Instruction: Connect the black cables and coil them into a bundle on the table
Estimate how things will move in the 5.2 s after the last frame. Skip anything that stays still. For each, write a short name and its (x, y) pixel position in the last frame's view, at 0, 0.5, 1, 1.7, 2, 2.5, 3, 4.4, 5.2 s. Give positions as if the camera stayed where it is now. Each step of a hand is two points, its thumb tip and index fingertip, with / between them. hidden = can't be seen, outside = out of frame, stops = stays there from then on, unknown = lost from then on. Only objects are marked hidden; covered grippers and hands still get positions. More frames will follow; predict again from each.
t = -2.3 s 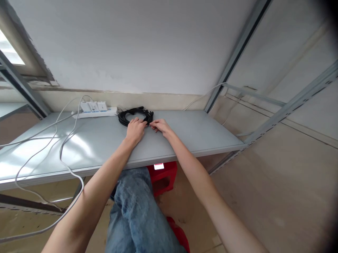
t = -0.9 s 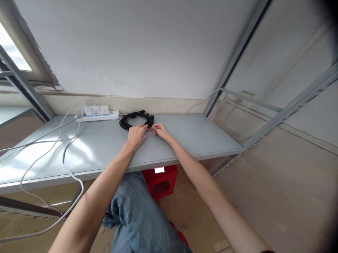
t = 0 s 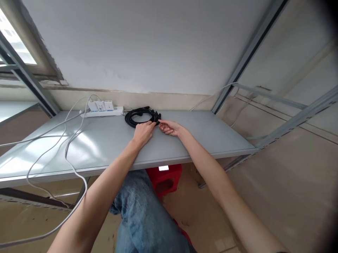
coiled black cable: (142, 117) (141, 117) (141, 118) (142, 118) (142, 118) (141, 118) (142, 118) (134, 105) (145, 119)
left hand: (154, 127)/(155, 126) (153, 127)/(154, 127) (154, 128)/(155, 127) (154, 127)/(155, 125) (154, 128)/(156, 126) (153, 127)/(155, 126) (152, 127)/(155, 126) (124, 107)/(126, 120) (135, 113)/(130, 121)
right hand: (158, 121)/(160, 126) (155, 128)/(159, 129) (156, 128)/(160, 131) (155, 129)/(158, 130) (163, 130)/(160, 131) (155, 126)/(157, 132) (154, 128)/(156, 129) (195, 124)/(194, 118) (159, 119)/(164, 125)

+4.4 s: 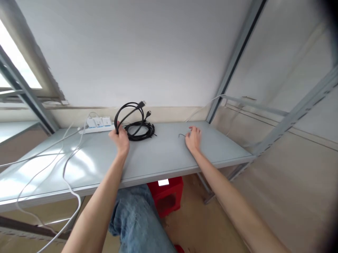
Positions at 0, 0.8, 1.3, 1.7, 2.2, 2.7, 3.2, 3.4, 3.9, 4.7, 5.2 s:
coiled black cable: (130, 119) (141, 132) (144, 130) (143, 131) (139, 134) (139, 131) (142, 124) (142, 127) (140, 130) stops
left hand: (120, 122)/(121, 134) (131, 126)/(126, 134) (136, 127)/(126, 121) (132, 128)/(126, 124) (154, 144)/(152, 143) (150, 140)/(150, 140) (149, 137)/(150, 138) (148, 137)/(149, 138) (148, 140)/(147, 141) stops
right hand: (189, 134)/(189, 128) (155, 131)/(160, 136) (157, 128)/(160, 132) (156, 129)/(160, 134) (153, 136)/(154, 137) (152, 133)/(157, 139) (155, 134)/(157, 138) (154, 135)/(157, 139) (153, 137)/(156, 141) (153, 134)/(160, 139) (155, 134)/(157, 139)

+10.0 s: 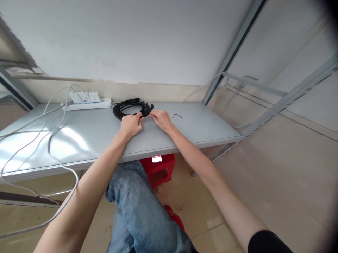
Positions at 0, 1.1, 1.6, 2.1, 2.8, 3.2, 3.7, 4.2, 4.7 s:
right hand: (146, 114)/(149, 119) (148, 108)/(151, 119) (145, 113)/(150, 118) (147, 111)/(151, 117) (147, 113)/(149, 119) (145, 114)/(150, 119) (147, 111)/(149, 120) (147, 112)/(149, 120) (146, 114)/(154, 120)

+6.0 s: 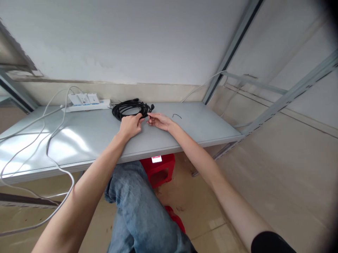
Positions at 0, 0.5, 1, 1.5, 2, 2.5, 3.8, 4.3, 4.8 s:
right hand: (146, 113)/(150, 118) (148, 120)/(153, 122) (146, 113)/(147, 120) (145, 120)/(150, 122) (148, 116)/(149, 119) (146, 114)/(147, 118) (145, 113)/(148, 120) (144, 117)/(149, 121) (148, 116)/(148, 120)

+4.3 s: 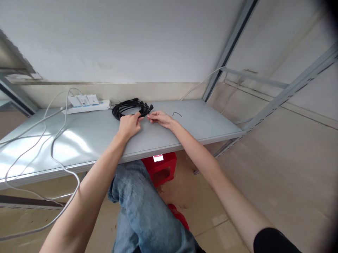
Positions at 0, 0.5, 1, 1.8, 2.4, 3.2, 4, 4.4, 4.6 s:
right hand: (144, 117)/(149, 120) (148, 115)/(148, 119) (144, 110)/(147, 118) (147, 119)/(148, 122) (146, 117)/(147, 118) (157, 108)/(155, 110) (148, 115)/(151, 114) (148, 117)/(149, 114) (147, 116)/(148, 115)

